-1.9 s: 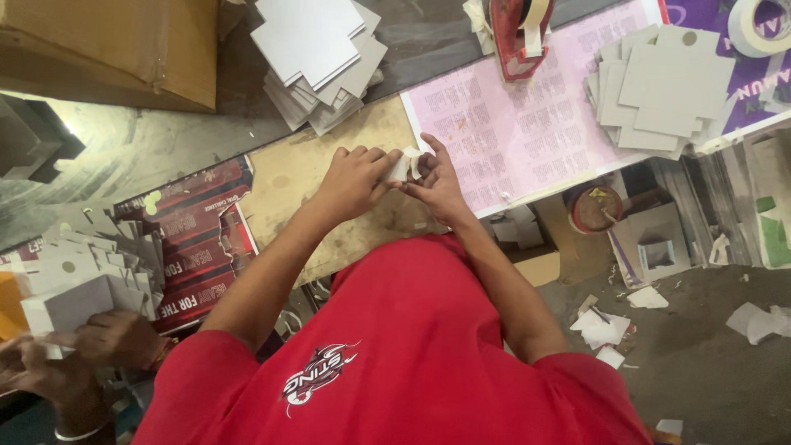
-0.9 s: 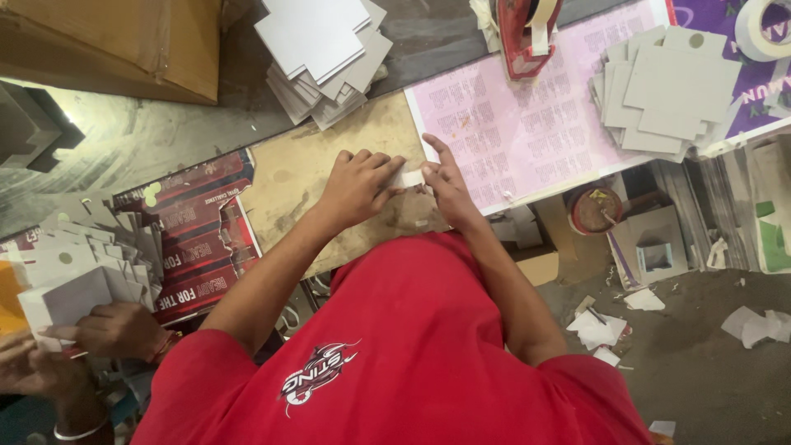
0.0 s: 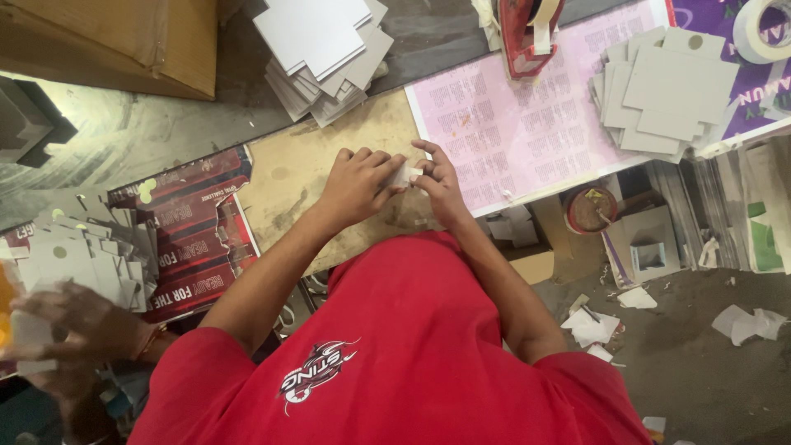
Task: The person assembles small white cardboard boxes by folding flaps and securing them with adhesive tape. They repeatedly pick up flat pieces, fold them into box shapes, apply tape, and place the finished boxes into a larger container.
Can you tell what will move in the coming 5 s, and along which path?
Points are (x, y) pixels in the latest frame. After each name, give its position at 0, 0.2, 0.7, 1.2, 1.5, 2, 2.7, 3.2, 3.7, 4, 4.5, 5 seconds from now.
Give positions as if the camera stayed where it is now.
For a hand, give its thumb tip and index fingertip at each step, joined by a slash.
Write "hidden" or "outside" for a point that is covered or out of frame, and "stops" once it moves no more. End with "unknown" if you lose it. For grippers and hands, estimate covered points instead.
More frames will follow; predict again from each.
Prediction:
small white cardboard box: (398, 177) (398, 176) (395, 178) (393, 177) (395, 178) (395, 179) (392, 182) (390, 181) (399, 175) (394, 172) (395, 172) (370, 154)
left hand: (401, 190)/(400, 157) (402, 190)/(402, 157) (401, 190)/(401, 158) (399, 192)/(400, 159) (400, 191)/(400, 158) (401, 192)/(400, 158) (405, 183)/(399, 166) (405, 179)/(401, 162) (404, 177)/(400, 159) (398, 182)/(399, 157) (400, 185)/(399, 156) (342, 130)/(344, 116)
right hand: (414, 178)/(415, 144) (418, 179)/(414, 145) (410, 177)/(410, 145) (400, 175)/(399, 153) (412, 175)/(403, 163) (417, 165)/(410, 159) (407, 179)/(407, 169) (414, 188)/(426, 176) (454, 168)/(468, 147) (401, 172)/(408, 151) (401, 168)/(416, 138) (395, 197)/(421, 149)

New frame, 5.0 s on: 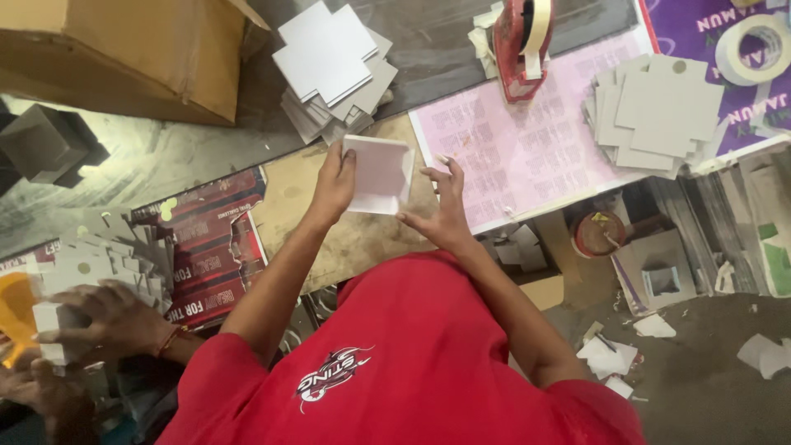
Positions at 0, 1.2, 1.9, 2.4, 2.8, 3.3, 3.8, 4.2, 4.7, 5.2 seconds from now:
small white cardboard box: (377, 176) (395, 177) (393, 175) (395, 178) (399, 179) (403, 177) (407, 177) (410, 176) stops
left hand: (351, 154)/(352, 141) (387, 169)/(360, 157) (376, 189)/(371, 160) (381, 191)/(378, 157) (398, 189)/(389, 164) (410, 190)/(405, 163) (409, 190)/(405, 163) (415, 187)/(409, 161) stops
right hand: (400, 216)/(425, 171) (427, 198)/(413, 191) (420, 185)/(414, 146) (425, 184)/(411, 152) (399, 195)/(411, 154) (396, 193)/(409, 154) (403, 187)/(408, 154) (403, 191)/(410, 156) (409, 185)/(412, 152) (414, 187)/(414, 146)

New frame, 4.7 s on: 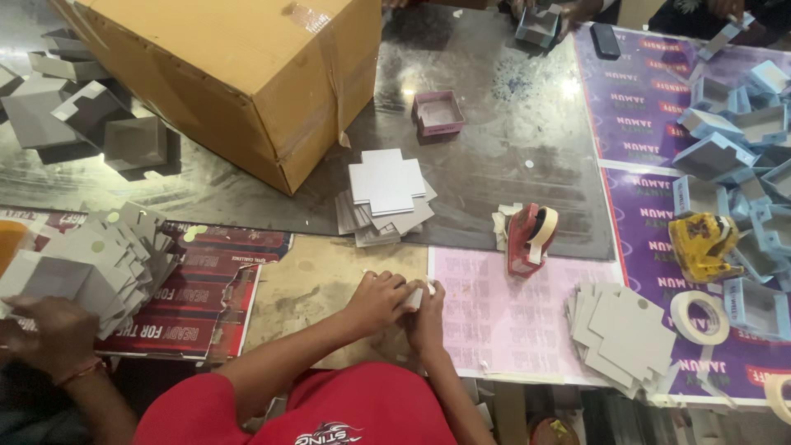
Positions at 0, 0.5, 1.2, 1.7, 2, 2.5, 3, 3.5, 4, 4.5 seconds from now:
small white cardboard box: (412, 298) (410, 299) (406, 300) (402, 299) (399, 300) (398, 302) stops
left hand: (412, 308)/(414, 285) (411, 310)/(413, 284) (406, 312)/(410, 286) (400, 312)/(406, 285) (401, 313)/(405, 286) (402, 316)/(403, 288) stops
right hand: (400, 309)/(414, 281) (404, 312)/(418, 276) (395, 311)/(416, 278) (397, 310)/(412, 277) (392, 310)/(411, 277) (385, 315)/(408, 279) (428, 313)/(435, 296) (422, 315)/(439, 284) (409, 306)/(419, 269) (403, 302)/(402, 289)

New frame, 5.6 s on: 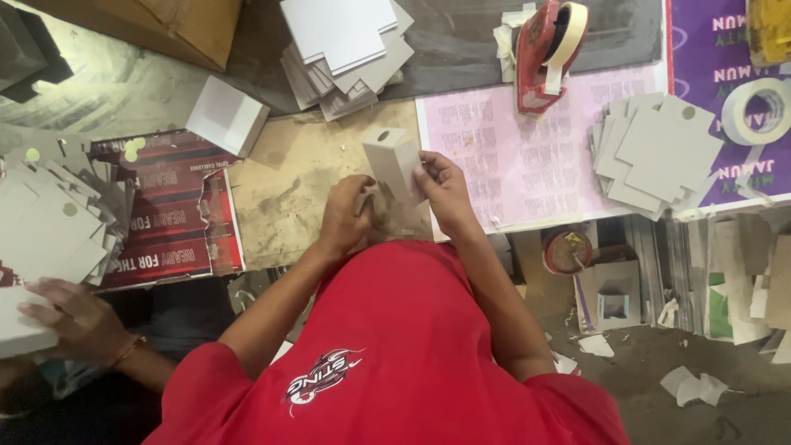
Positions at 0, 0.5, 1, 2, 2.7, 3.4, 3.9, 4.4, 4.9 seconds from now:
small white cardboard box: (394, 164) (390, 179) (394, 181) (400, 180) (388, 157) (410, 172) (410, 168) (407, 159) (388, 200)
left hand: (372, 198)/(372, 180) (387, 196)/(392, 162) (393, 199)/(400, 165) (378, 194)/(383, 163) (385, 197)/(389, 192) (397, 191)/(400, 163) (398, 183)/(406, 149) (398, 171)/(402, 144) (508, 86)/(569, 47)
right hand: (418, 171)/(413, 159) (409, 186)/(402, 179) (406, 181)/(402, 177) (429, 179)/(418, 163) (435, 167)/(447, 150) (418, 169)/(425, 156) (406, 168)/(415, 146) (543, 112)/(553, 96) (538, 65)/(528, 71)

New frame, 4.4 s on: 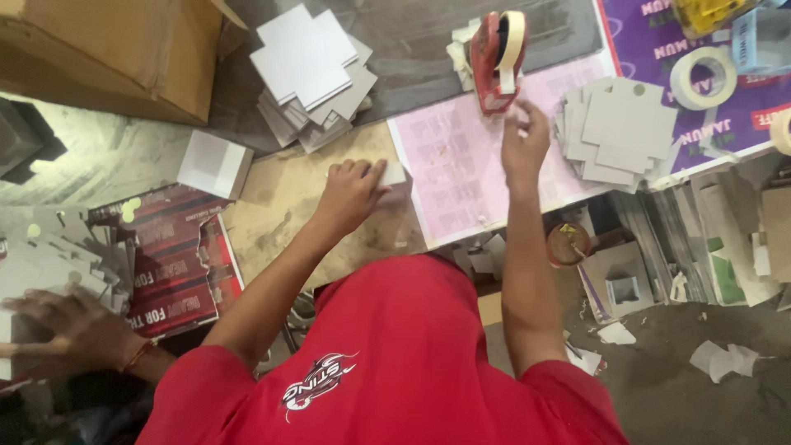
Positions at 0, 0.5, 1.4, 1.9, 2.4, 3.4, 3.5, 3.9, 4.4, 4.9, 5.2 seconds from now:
small white cardboard box: (388, 176) (377, 217) (377, 217) (377, 217) (377, 217) (358, 188) (361, 191) (366, 199) stops
left hand: (383, 190)/(382, 164) (470, 95)/(517, 51) (490, 60)/(502, 53) (482, 50)/(508, 48) (492, 76)/(510, 61) (356, 198)/(361, 170) (361, 200)/(362, 171) (376, 213)/(367, 182) stops
right hand: (507, 113)/(514, 97) (494, 72)/(487, 79) (506, 134)/(517, 127) (492, 114)/(520, 103) (505, 166)/(538, 147) (378, 187)/(370, 142) (356, 201)/(373, 147) (350, 208)/(376, 152) (410, 185)/(408, 166) (397, 187)/(402, 144) (391, 196)/(393, 150)

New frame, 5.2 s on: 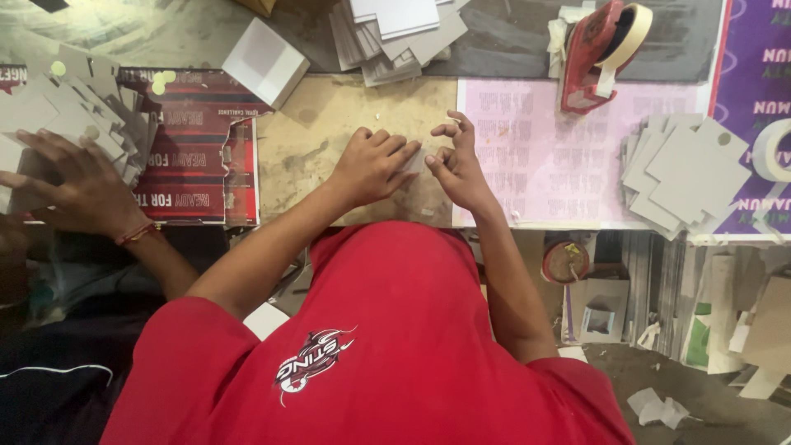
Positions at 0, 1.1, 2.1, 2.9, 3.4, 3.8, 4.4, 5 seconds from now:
left hand: (412, 174)/(417, 143) (408, 175)/(415, 145) (411, 198)/(403, 157) (415, 190)/(428, 163) (424, 187)/(429, 158) stops
right hand: (430, 161)/(449, 114) (410, 166)/(422, 129) (425, 149)/(465, 98) (425, 178)/(441, 131) (434, 167)/(447, 131) (445, 174)/(462, 143) (429, 172)/(429, 162) (430, 165)/(421, 164)

